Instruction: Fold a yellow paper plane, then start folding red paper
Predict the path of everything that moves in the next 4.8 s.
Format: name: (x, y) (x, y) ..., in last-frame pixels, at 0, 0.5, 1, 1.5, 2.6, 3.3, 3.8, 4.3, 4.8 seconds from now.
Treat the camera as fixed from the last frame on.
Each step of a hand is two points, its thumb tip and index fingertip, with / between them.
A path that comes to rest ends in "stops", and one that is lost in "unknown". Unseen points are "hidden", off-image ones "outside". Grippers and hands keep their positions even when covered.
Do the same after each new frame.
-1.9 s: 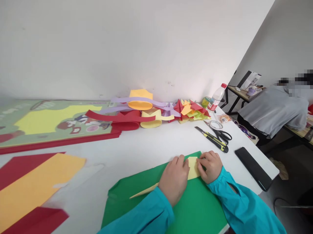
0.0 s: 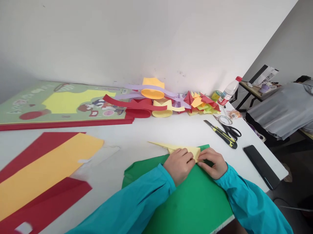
left hand: (195, 162)/(194, 163) (192, 165)/(197, 164) (193, 171)/(196, 169) (190, 171)/(194, 170) (190, 171)/(197, 168) (190, 171)/(196, 169) (190, 170)/(193, 169) (190, 171)/(194, 169) (168, 155)/(177, 145)
right hand: (199, 163)/(197, 162) (196, 161)/(200, 161) (195, 163)/(198, 156) (195, 162)/(198, 151) (193, 165)/(197, 152) (194, 165)/(197, 152) (201, 164)/(199, 151) (196, 164)/(198, 156) (198, 160)/(198, 156)

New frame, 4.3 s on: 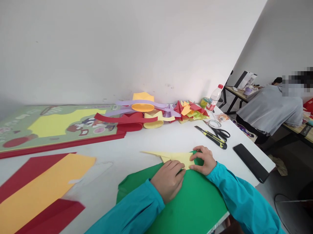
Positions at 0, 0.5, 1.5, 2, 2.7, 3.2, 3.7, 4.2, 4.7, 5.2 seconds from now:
pale yellow paper plane: (176, 158) (180, 158) (181, 144) (191, 142) (196, 136) (195, 136) (196, 136) (195, 136) (197, 132) (201, 130)
left hand: (183, 176)/(187, 173) (161, 164)/(169, 153) (157, 159)/(164, 151) (168, 154)/(173, 149) (183, 154)/(177, 154) (178, 155)/(176, 153) (176, 153)/(176, 153) (178, 153)/(181, 150) (178, 153)/(181, 152) (176, 154)/(175, 145)
right hand: (189, 169)/(191, 161) (192, 165)/(191, 161) (166, 154)/(164, 160) unknown

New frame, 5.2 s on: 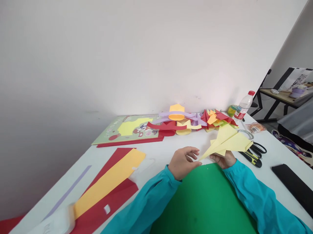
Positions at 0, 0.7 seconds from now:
left hand: (201, 162)/(200, 153) (200, 163)/(200, 170)

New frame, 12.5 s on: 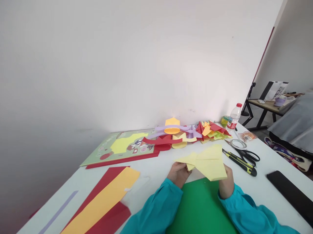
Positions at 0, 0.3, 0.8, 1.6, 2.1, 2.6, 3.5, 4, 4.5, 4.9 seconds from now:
pale yellow paper plane: (206, 162) (206, 170) (211, 139) (205, 129) stops
left hand: (188, 164)/(188, 155) (187, 160)/(188, 153) (189, 159)/(189, 156) (187, 158)/(190, 156) (188, 159)/(190, 156) (188, 158)/(190, 157) (163, 157)/(162, 155) (145, 156)/(143, 151) unknown
right hand: (210, 168)/(208, 161) (208, 177)/(206, 172) (214, 143)/(212, 149) (204, 133)/(207, 135) (203, 131)/(205, 135) (203, 135)/(206, 136) (199, 159)/(201, 164) stops

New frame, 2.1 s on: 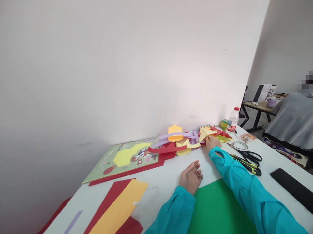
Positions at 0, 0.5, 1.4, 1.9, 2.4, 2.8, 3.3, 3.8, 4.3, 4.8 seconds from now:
left hand: (195, 164)/(197, 161) (196, 163)/(197, 161) (171, 164)/(170, 162) (151, 165)/(148, 161) unknown
right hand: (206, 135)/(208, 139) (207, 139)/(209, 140) (207, 163)/(208, 168) stops

